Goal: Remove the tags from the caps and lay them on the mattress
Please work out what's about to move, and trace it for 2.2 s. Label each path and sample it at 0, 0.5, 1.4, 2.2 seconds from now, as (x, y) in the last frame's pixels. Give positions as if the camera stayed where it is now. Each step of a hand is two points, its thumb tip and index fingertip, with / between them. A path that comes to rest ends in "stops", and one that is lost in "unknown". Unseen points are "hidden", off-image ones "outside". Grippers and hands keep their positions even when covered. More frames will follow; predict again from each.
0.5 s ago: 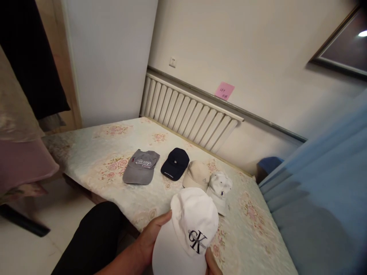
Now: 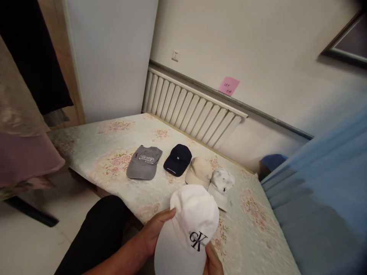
white baseball cap with black GK logo: (188, 228) (185, 230) (187, 234) (189, 237)
left hand: (178, 210)/(192, 216) (176, 204)/(189, 209) (177, 205)/(193, 219) (176, 209)/(193, 224)
right hand: (207, 237)/(200, 227) (206, 237)/(198, 228) (218, 236)/(205, 226) (222, 237)/(202, 228)

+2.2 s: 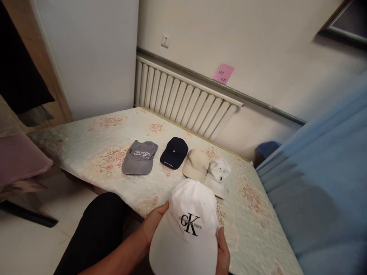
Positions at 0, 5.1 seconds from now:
white baseball cap with black GK logo: (186, 226) (187, 209)
left hand: (173, 201)/(190, 214) (178, 215)/(183, 201)
right hand: (218, 223)/(200, 216) (186, 260)/(182, 242)

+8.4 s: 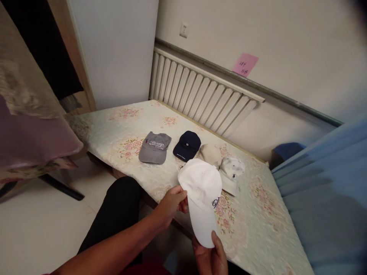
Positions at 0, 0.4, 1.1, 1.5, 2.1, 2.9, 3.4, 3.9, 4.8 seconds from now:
white baseball cap with black GK logo: (202, 196) (203, 196) (203, 182) (196, 179) (196, 180) (191, 176) (191, 175) (194, 177) (197, 179)
left hand: (189, 192)/(188, 199) (190, 193)/(190, 196) (193, 175)/(198, 174) (188, 176)/(192, 172) (187, 173)/(192, 172) (181, 165)/(185, 166) (181, 166)/(185, 163) (180, 164)/(184, 165) (185, 173)/(187, 173)
right hand: (215, 230)/(213, 216) (214, 229)/(213, 217) (209, 210)/(212, 204) (198, 203)/(206, 200) (197, 203)/(204, 198) unknown

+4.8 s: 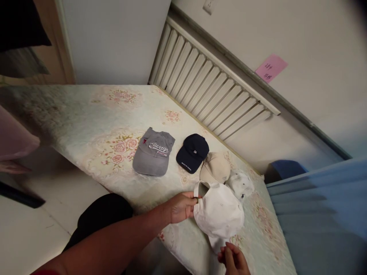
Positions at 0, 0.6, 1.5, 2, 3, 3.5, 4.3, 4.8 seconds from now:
white baseball cap with black GK logo: (219, 214) (220, 214) (220, 213) (219, 214) (221, 214) (222, 215) (222, 208) (223, 208)
left hand: (201, 202)/(203, 199) (199, 195)/(197, 197) (198, 195)/(194, 198) (197, 196)/(194, 198) (199, 196)/(200, 200) unknown
right hand: (225, 245)/(226, 245) (191, 227)/(196, 210) (188, 223)/(197, 206) (187, 223)/(196, 207) (192, 221)/(199, 207) (196, 221)/(200, 206) (206, 217)/(206, 208) (199, 206)/(196, 199)

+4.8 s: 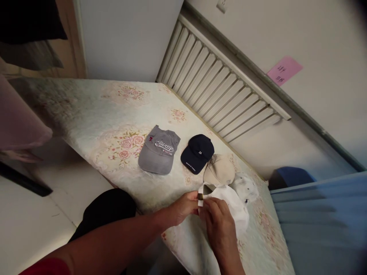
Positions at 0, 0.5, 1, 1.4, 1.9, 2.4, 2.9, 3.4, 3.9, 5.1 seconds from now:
white baseball cap with black GK logo: (229, 212) (224, 217) (223, 214) (224, 214) (227, 216) (227, 216) (227, 216) (232, 219) (232, 219) (217, 208)
left hand: (207, 206)/(212, 201) (203, 208)/(206, 204) (200, 205)/(198, 194) (201, 205)/(200, 199) (202, 211)/(203, 207) (201, 211)/(202, 209) (200, 212)/(203, 209) (201, 212)/(206, 212) (209, 217)/(211, 212) (210, 208)/(217, 204)
right hand: (204, 208)/(201, 200) (193, 224)/(190, 217) (200, 216)/(198, 215) (202, 217)/(200, 209) (206, 212)/(202, 205) (206, 214)/(201, 205) (207, 214)/(201, 208) (211, 215)/(210, 211) (212, 217)/(216, 209) (222, 218)/(223, 208)

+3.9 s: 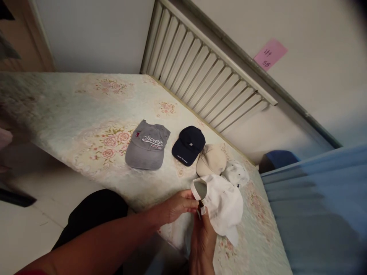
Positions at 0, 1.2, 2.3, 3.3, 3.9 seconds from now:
white baseball cap with black GK logo: (223, 205) (208, 197) (209, 187) (206, 217) (209, 219)
left hand: (200, 206)/(202, 202) (200, 198)/(207, 193) (198, 199)/(209, 190) (193, 186)/(201, 185) (193, 184)/(206, 192)
right hand: (204, 206)/(208, 197) (213, 206)/(214, 196) (225, 214)/(230, 203) (236, 224)/(221, 213) (239, 227)/(231, 215)

